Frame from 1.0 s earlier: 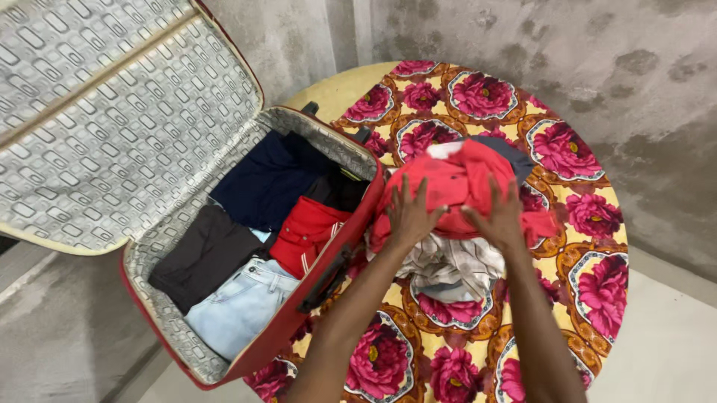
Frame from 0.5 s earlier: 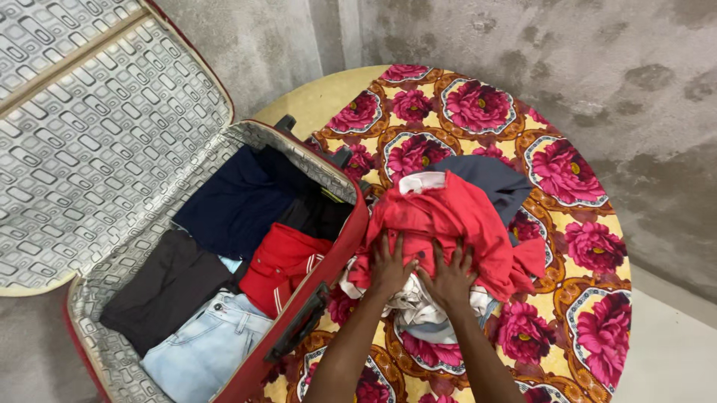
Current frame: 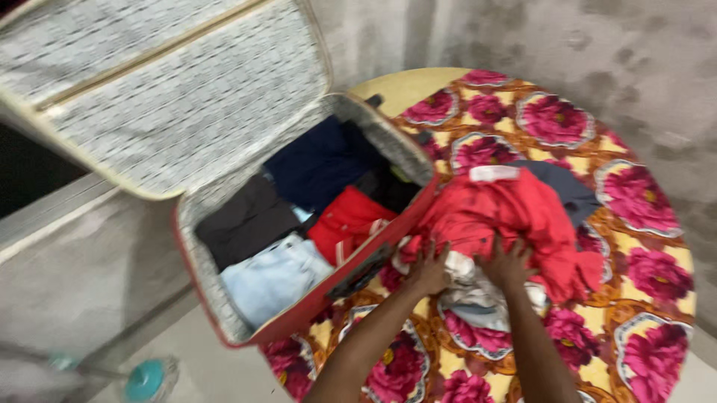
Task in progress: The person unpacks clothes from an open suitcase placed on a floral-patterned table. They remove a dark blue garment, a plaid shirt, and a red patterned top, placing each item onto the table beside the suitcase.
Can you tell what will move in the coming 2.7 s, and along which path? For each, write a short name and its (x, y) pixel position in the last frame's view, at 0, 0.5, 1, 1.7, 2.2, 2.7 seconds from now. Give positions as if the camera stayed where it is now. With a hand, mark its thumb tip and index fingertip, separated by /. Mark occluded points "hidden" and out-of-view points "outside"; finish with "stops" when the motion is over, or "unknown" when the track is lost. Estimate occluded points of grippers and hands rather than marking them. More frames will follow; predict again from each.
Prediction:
red patterned top: (502, 224) (484, 231) stops
red garment with white stripes: (348, 224) (348, 224) (343, 219) (339, 224) (289, 244) (263, 224)
left hand: (448, 277)/(445, 241) (315, 257)/(312, 250) (305, 268)/(301, 261) (303, 259)/(297, 251) (267, 211)/(266, 210) (229, 203)/(223, 194)
right hand: (473, 255)/(497, 231) (334, 243)/(333, 236) (329, 238)/(331, 238) (328, 211)/(334, 206) (293, 211)/(296, 202) (312, 187)/(310, 177)

